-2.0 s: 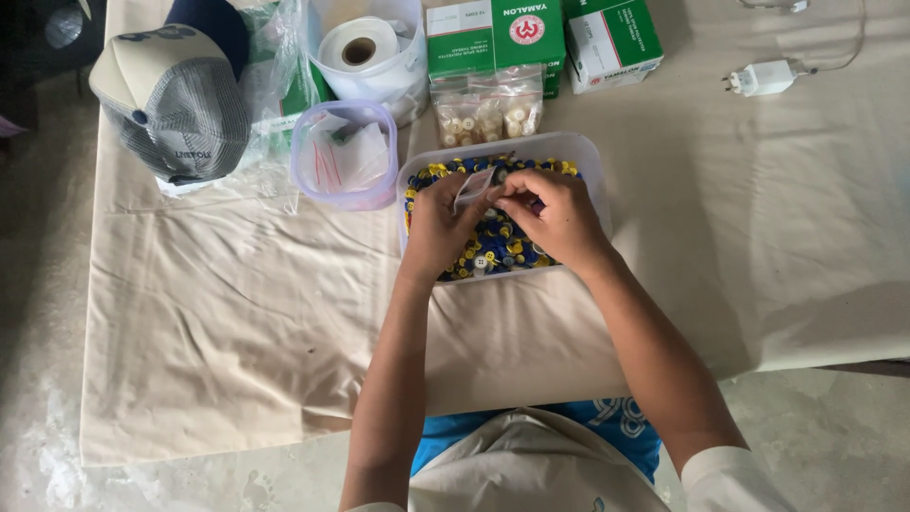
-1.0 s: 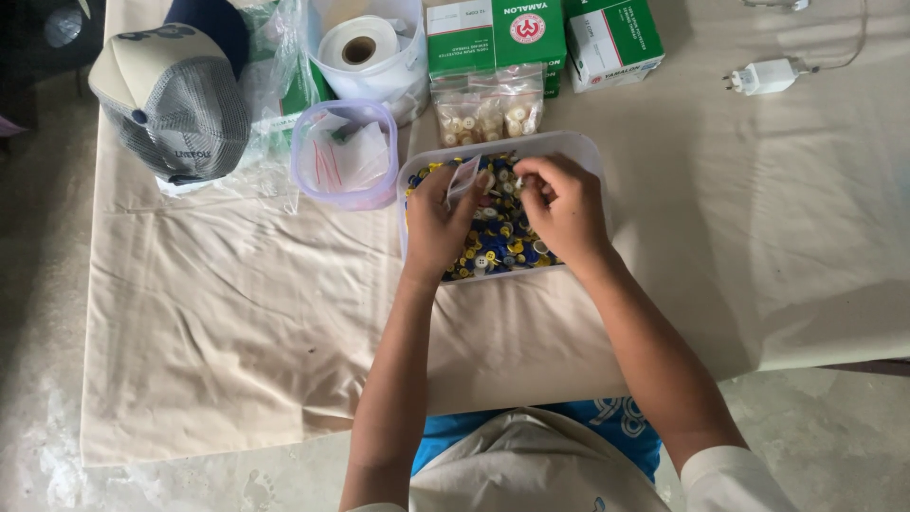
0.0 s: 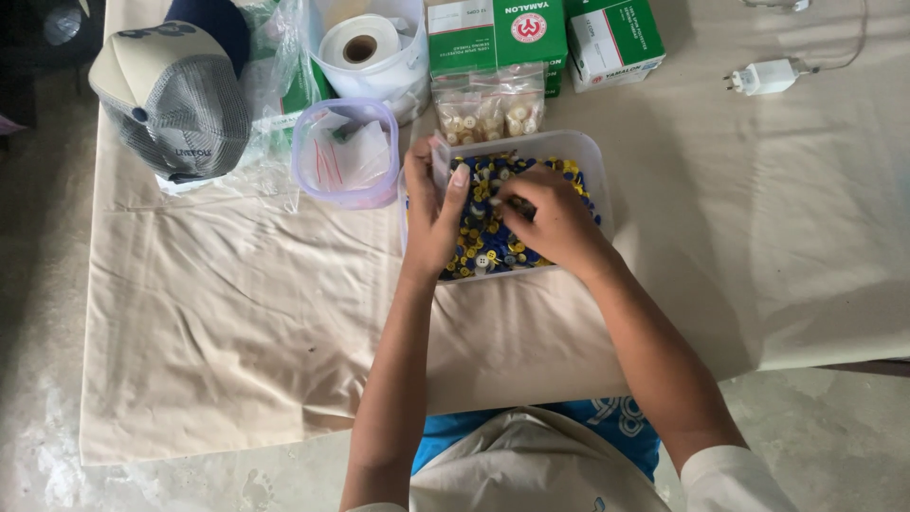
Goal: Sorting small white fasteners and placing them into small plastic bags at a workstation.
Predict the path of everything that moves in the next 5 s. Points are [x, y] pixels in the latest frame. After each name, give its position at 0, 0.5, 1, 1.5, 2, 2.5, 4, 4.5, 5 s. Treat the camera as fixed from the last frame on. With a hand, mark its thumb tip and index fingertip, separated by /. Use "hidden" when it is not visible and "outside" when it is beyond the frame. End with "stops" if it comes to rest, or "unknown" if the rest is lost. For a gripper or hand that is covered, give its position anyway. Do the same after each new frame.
small clear zip bag: [442, 165] [481, 179] [497, 189] [479, 178] [488, 194] [512, 179] [485, 173] [455, 165] [437, 155]
left hand: [453, 169]/[435, 140] [507, 191]/[481, 152] [522, 208]/[501, 166] [492, 179]/[484, 159] [491, 186]/[484, 175] [511, 203]/[497, 180] [475, 178]/[487, 182] [455, 167]/[447, 151] [437, 165]/[422, 151]
right hand: [501, 200]/[494, 200] [536, 156]/[531, 151] [536, 167]/[533, 166] [495, 196]/[500, 153] [480, 225]/[497, 205] [492, 190]/[516, 187] [498, 211]/[506, 198] [513, 172]/[520, 166] [499, 200]/[482, 194]

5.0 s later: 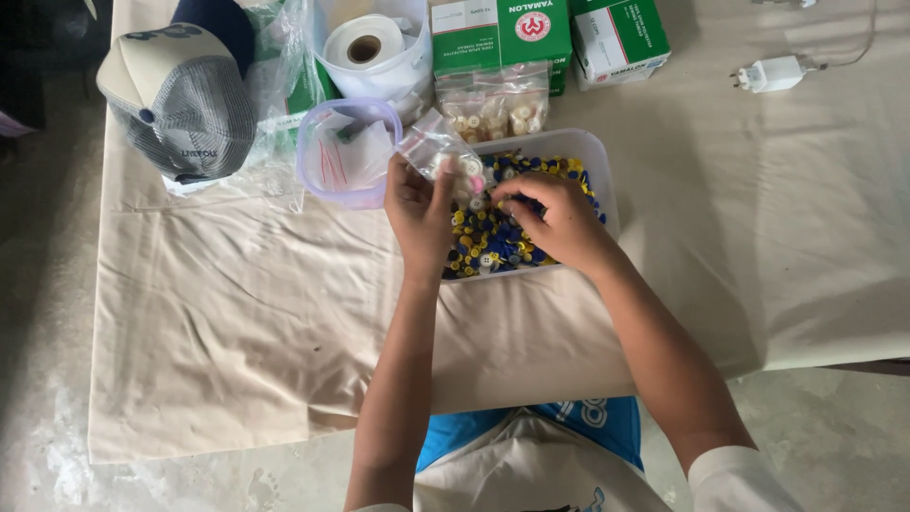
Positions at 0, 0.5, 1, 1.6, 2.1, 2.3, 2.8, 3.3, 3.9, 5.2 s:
small clear zip bag: [442, 154] [432, 155] [441, 157] [441, 157] [442, 158] [444, 158] [447, 158] [494, 175] [502, 183] [510, 188]
left hand: [442, 164]/[428, 151] [462, 168]/[400, 129] [466, 169]/[406, 128] [456, 167]/[412, 128] [456, 168]/[419, 129] [458, 167]/[419, 125] [462, 170]/[427, 129] [479, 171]/[489, 171] [495, 181]/[504, 168] [499, 188]/[504, 163]
right hand: [505, 199]/[488, 193] [506, 199]/[500, 194] [501, 204]/[502, 201] [497, 200]/[533, 211] [512, 199]/[501, 182] [493, 212]/[479, 202] [501, 208]/[491, 211] [543, 157]/[540, 151] [530, 168]/[518, 162] [537, 169]/[528, 162]

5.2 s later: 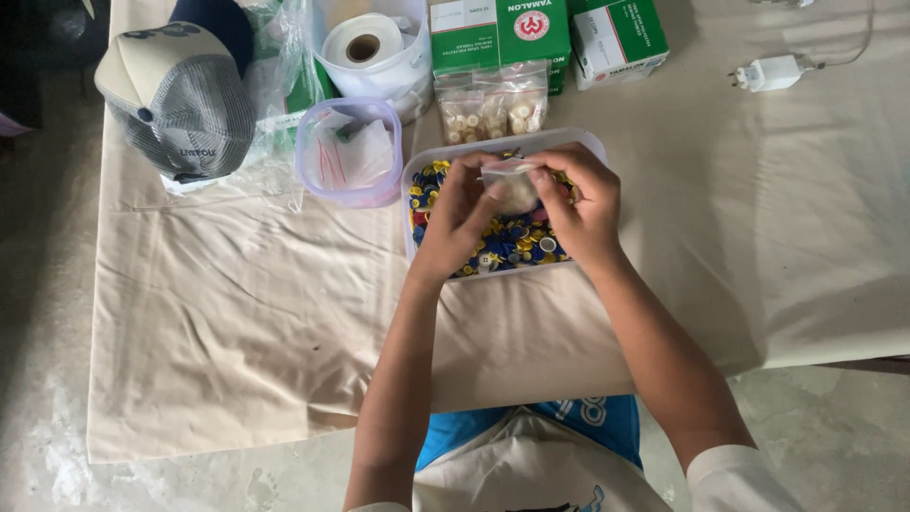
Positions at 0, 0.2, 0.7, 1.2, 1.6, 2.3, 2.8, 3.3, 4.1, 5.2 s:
small clear zip bag: [509, 186] [514, 189] [497, 163] [505, 159] [490, 164] [504, 163] [497, 164] [458, 169] [408, 160] [373, 165]
left hand: [497, 187]/[502, 161] [520, 216]/[512, 179] [496, 186]/[491, 166] [514, 198]/[502, 183] [494, 188]/[494, 177] [508, 190]/[498, 192] [505, 181]/[499, 192] [470, 167]/[463, 178] [414, 156]/[426, 164] [368, 163]/[385, 162]
right hand: [536, 167]/[527, 161] [538, 161]/[525, 147] [499, 197]/[501, 177] [525, 179]/[516, 164] [509, 183]/[505, 157] [525, 172]/[516, 173] [518, 179]/[515, 176] [524, 169]/[519, 159] [517, 198]/[489, 195] [504, 208]/[489, 187]

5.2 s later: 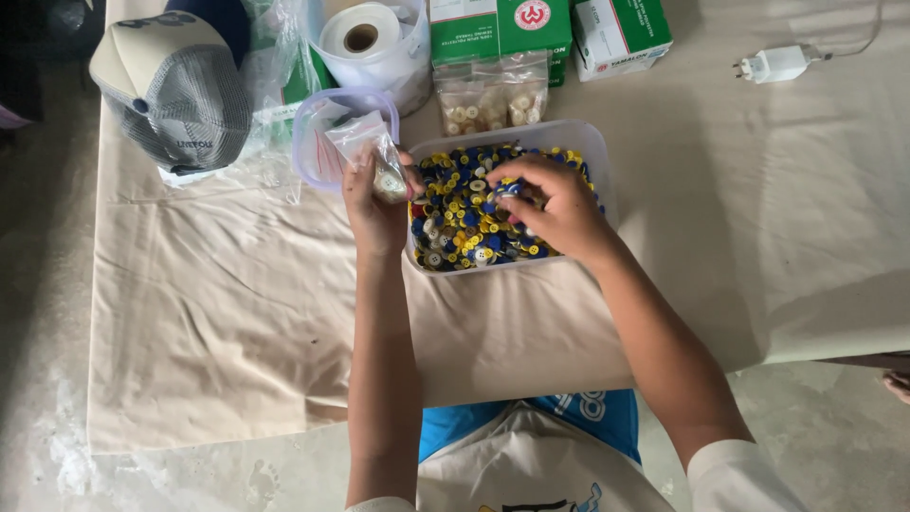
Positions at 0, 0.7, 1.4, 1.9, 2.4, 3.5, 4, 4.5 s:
small clear zip bag: [371, 156] [412, 167] [455, 162] [457, 164] [461, 164] [495, 202] [492, 202] [504, 210]
left hand: [366, 154]/[383, 153] [412, 156]/[431, 156] [469, 165]/[474, 178] [468, 165]/[474, 173] [474, 167]/[479, 170] [498, 213]/[500, 178] [495, 201]/[495, 177] [484, 199]/[510, 192]
right hand: [504, 200]/[488, 179] [519, 167]/[504, 155] [556, 170]/[533, 165] [530, 166]/[516, 153] [530, 191]/[514, 177] [518, 189]/[510, 184] [511, 189]/[506, 183] [519, 198]/[506, 192]

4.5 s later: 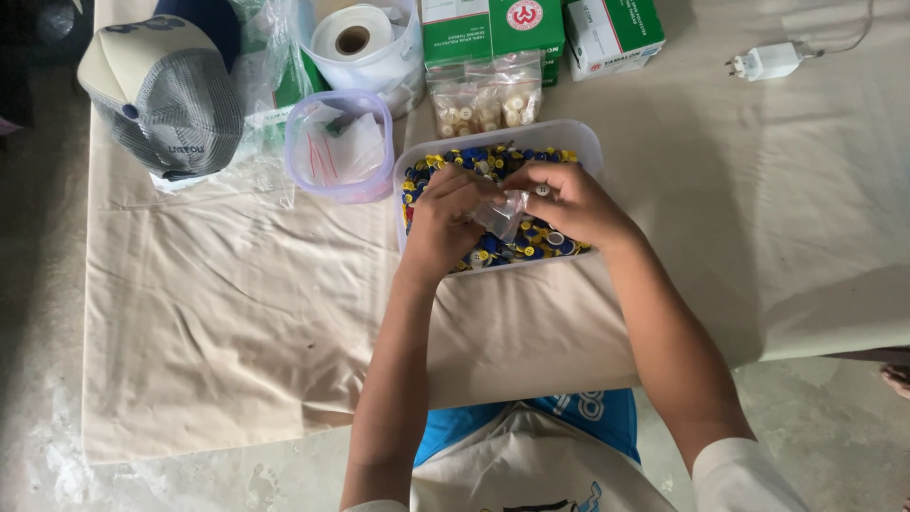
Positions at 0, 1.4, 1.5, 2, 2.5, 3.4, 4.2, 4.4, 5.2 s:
small clear zip bag: [499, 213] [480, 186] [487, 187] [496, 185] [501, 189] [510, 170] [493, 167] [501, 170] [499, 183]
pink button: hidden [532, 151] [529, 159] hidden hidden [508, 192] [481, 178] stops
left hand: [479, 203]/[505, 196] [505, 193]/[496, 157] [504, 192]/[504, 160] [500, 189]/[505, 172] [506, 198]/[512, 184] [509, 198]/[498, 175] [493, 184]/[487, 188] [499, 187]/[489, 185] [494, 180]/[499, 168]
right hand: [515, 200]/[501, 195] [538, 150]/[541, 143] [534, 152]/[535, 151] [563, 155]/[522, 153] [520, 182]/[494, 168] [505, 183]/[501, 186] [504, 197]/[509, 188] [511, 185]/[511, 184] [506, 196]/[507, 185]

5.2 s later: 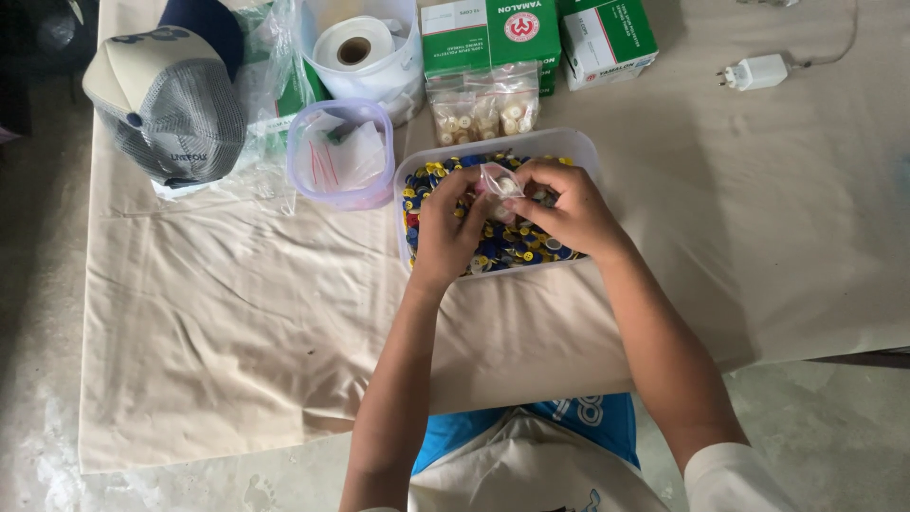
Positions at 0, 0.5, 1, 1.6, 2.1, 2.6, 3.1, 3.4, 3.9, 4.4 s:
small clear zip bag: [499, 191] [492, 183] [440, 162] [421, 164] [423, 165] [426, 165] [433, 164] [438, 165] [439, 165] [445, 162]
pink button: [483, 185] [474, 185] [439, 182] hidden hidden hidden hidden hidden hidden hidden
left hand: [494, 187]/[499, 175] [485, 185]/[479, 189] [444, 175]/[441, 176] [429, 169]/[425, 164] [431, 167]/[424, 158] [436, 170]/[428, 159] [446, 170]/[435, 157] [451, 171]/[438, 158] [453, 172]/[440, 158] [444, 170]/[444, 139]
right hand: [505, 203]/[506, 193] [500, 208]/[497, 166] [502, 224]/[491, 204] [523, 197]/[501, 187] [521, 203]/[509, 184] [500, 216]/[488, 198] [511, 194]/[512, 173] [513, 196]/[506, 189] [505, 216]/[514, 211] [501, 198]/[485, 197]

